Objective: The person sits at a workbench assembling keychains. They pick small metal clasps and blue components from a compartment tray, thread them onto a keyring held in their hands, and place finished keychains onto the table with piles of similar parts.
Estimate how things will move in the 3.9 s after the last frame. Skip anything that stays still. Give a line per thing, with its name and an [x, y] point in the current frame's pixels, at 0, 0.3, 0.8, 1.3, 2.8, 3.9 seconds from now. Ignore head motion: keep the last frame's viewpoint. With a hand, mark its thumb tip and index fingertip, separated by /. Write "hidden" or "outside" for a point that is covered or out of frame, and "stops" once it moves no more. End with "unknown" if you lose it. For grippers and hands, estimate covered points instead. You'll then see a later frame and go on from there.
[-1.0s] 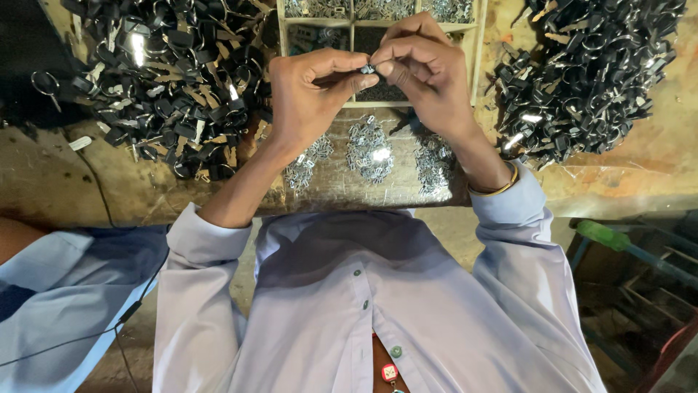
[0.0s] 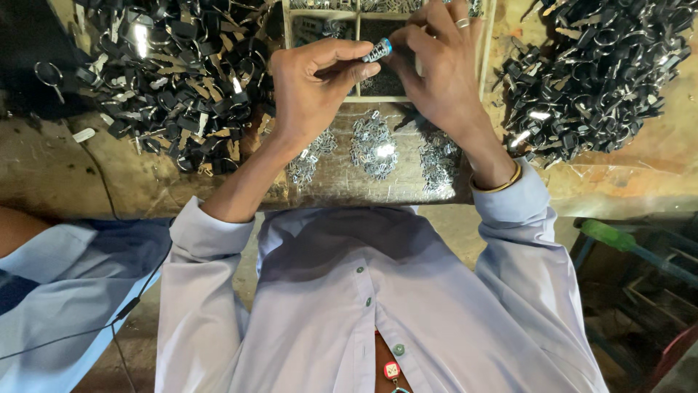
right hand: [393, 55]/[399, 46] [389, 53]/[394, 46] [379, 59]/[382, 52] [394, 52]/[389, 38] [386, 55]/[390, 44] [388, 59]/[387, 44]

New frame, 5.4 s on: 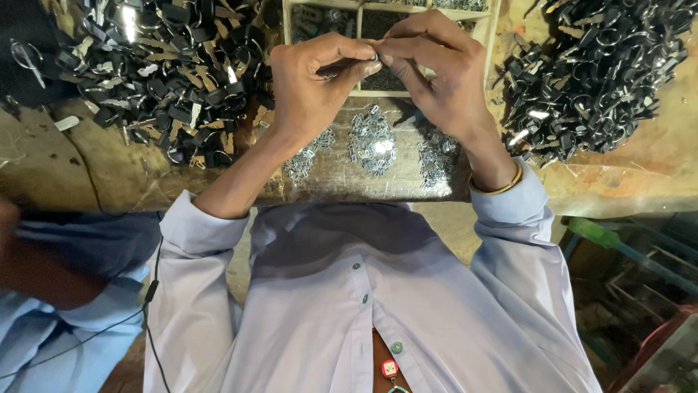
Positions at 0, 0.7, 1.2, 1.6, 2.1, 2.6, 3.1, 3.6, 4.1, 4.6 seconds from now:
left hand: [373, 61]/[372, 49] [373, 61]/[370, 47] [376, 62]/[372, 48] [372, 59]/[369, 47] [373, 58]/[370, 44] [376, 60]/[374, 33] [374, 58]/[372, 34] [374, 58]/[371, 38] [372, 58]/[370, 38] [373, 65]/[366, 44]
right hand: [386, 54]/[382, 46] [388, 51]/[384, 40] [392, 45]/[385, 40] [402, 42]/[390, 28] [390, 55]/[388, 35] [396, 51]/[395, 34] [409, 37]/[410, 27] [395, 47]/[390, 38] [404, 36]/[391, 15] [422, 130]/[421, 116]

